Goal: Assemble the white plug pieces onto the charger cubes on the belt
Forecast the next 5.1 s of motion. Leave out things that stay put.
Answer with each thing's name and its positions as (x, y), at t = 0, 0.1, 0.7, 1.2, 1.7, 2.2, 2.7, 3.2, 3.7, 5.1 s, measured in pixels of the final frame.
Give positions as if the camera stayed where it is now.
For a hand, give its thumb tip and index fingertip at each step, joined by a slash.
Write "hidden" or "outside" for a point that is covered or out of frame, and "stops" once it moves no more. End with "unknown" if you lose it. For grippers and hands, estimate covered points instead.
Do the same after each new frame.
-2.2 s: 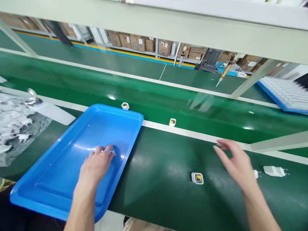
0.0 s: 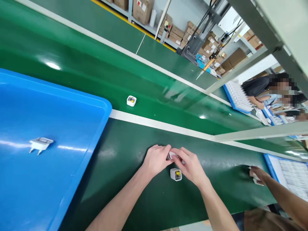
white charger cube: (169, 156) (171, 154) (170, 155) (170, 155) (203, 150) (224, 156) stops
white charger cube: (131, 101) (131, 101) (131, 101) (131, 101) (165, 112) (172, 146) (169, 158) (186, 165) (169, 156) (170, 159)
white two-pin plug piece: (172, 155) (175, 153) (173, 154) (172, 155) (207, 150) (229, 157) stops
white two-pin plug piece: (41, 144) (41, 144) (41, 144) (41, 144) (41, 144) (41, 144) (36, 144) (167, 170) (197, 172) (173, 158)
left hand: (171, 155)/(168, 154) (173, 158)/(168, 154) (172, 156)/(167, 154) (172, 155)/(168, 154) (166, 123)/(163, 114) (172, 145)/(167, 140) (53, 140)/(41, 131) (170, 175)/(169, 165) (170, 161)/(172, 151) (172, 156)/(169, 156)
right hand: (175, 156)/(170, 152) (175, 156)/(173, 152) (174, 156)/(170, 155) (173, 156)/(173, 159) (209, 152)/(208, 151) (199, 160)/(196, 153) (165, 163)/(166, 151) (185, 181)/(183, 163) (200, 176)/(199, 169) (173, 156)/(171, 157)

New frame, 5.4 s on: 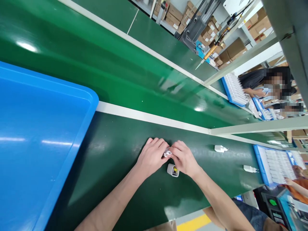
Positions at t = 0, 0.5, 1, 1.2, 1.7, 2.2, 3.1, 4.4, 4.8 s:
white charger cube: (173, 171) (173, 171) (173, 171) (169, 165) (171, 143) (176, 149) (170, 156) stops
white charger cube: (167, 154) (182, 144) (215, 149) stops
white two-pin plug piece: (168, 153) (188, 145) (219, 150) stops
white two-pin plug piece: hidden hidden hidden hidden hidden hidden (45, 167) (173, 153) (172, 153)
left hand: (168, 152)/(166, 152) (171, 163)/(168, 144) (169, 157)/(167, 146) (168, 149)/(167, 143) (173, 146)/(172, 135) (175, 151)/(176, 145) (50, 172)/(50, 151) (170, 158)/(173, 152) (172, 156)/(172, 153)
right hand: (170, 153)/(169, 157) (192, 152)/(190, 150) (192, 176)/(195, 161) (165, 170)/(167, 162) (168, 149)/(170, 140) (176, 152)/(181, 144) (168, 163)/(168, 152) (176, 155)/(173, 153) (176, 154)/(173, 157)

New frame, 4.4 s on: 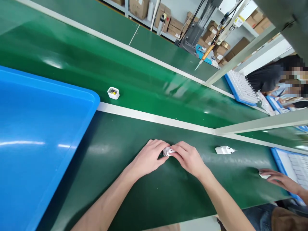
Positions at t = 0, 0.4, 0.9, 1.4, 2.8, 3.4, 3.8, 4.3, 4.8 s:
white charger cube: (167, 152) (167, 153) (169, 158) (173, 166) (165, 159) (172, 158) (172, 158) (172, 163) (172, 163)
white charger cube: (113, 93) (113, 93) (113, 93) (113, 93) (113, 93) (113, 93) (113, 93) (189, 113) (171, 140)
white two-pin plug piece: (170, 151) (170, 152) (171, 152) (175, 155) (169, 158) (179, 159) (193, 148) (203, 136) (188, 146)
left hand: (168, 156)/(170, 150) (169, 155)/(169, 152) (171, 159)/(168, 144) (175, 165)/(171, 149) (166, 164)/(168, 157) (170, 163)/(171, 154) (171, 165)/(172, 155) (195, 116)/(194, 113) (177, 145)/(172, 139)
right hand: (172, 153)/(170, 151) (173, 153)/(170, 155) (170, 154)/(173, 154) (175, 157)/(178, 157) (166, 161)/(172, 161) (177, 161)/(178, 161) (195, 147)/(190, 149) (208, 135)/(201, 140) (189, 148)/(188, 147)

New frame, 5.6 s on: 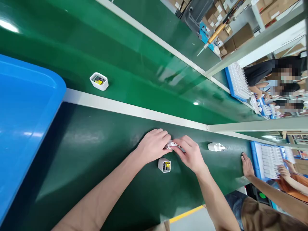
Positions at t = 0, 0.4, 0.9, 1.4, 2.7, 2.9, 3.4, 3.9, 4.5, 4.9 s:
white charger cube: (169, 146) (169, 146) (183, 143) (203, 147) stops
white charger cube: (99, 81) (99, 81) (99, 81) (99, 81) (169, 148) (170, 150) (170, 150) (170, 150) (171, 151) (183, 142)
white two-pin plug piece: (173, 145) (171, 145) (189, 144) (207, 146) stops
white two-pin plug piece: hidden hidden outside outside (175, 148) (173, 149) (173, 149) (173, 149) (174, 150) (188, 143)
left hand: (171, 147)/(167, 144) (171, 145)/(167, 144) (165, 152)/(161, 132) outside (172, 149)/(169, 146) (170, 149)/(170, 146) (172, 151)/(168, 149) (173, 149)/(168, 149) (173, 148)/(169, 150) (177, 152)/(173, 140)
right hand: (173, 146)/(171, 144) (173, 146)/(172, 150) (188, 149)/(188, 147) unknown

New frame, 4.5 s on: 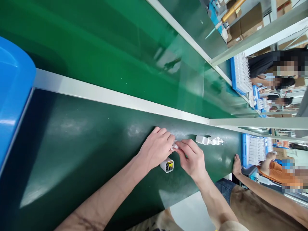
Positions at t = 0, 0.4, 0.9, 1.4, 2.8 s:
white charger cube: (167, 166) (167, 166) (171, 166) (180, 178) (185, 224)
white charger cube: (173, 147) (184, 137) (203, 140) stops
white two-pin plug piece: (176, 146) (190, 138) (210, 141) stops
left hand: (174, 144)/(170, 145) (179, 147)/(175, 135) (170, 175)/(172, 159) (177, 185)/(185, 175) outside/(190, 223)
right hand: (178, 148)/(173, 145) (190, 140)/(189, 138) (177, 173)/(175, 165) (178, 189)/(175, 167) outside/(180, 212)

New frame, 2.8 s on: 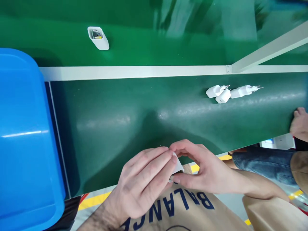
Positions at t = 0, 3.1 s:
white charger cube: (176, 166) (177, 186)
left hand: (169, 176)/(177, 163) (165, 193)/(175, 192)
right hand: (174, 181)/(168, 155) (166, 190)/(172, 174)

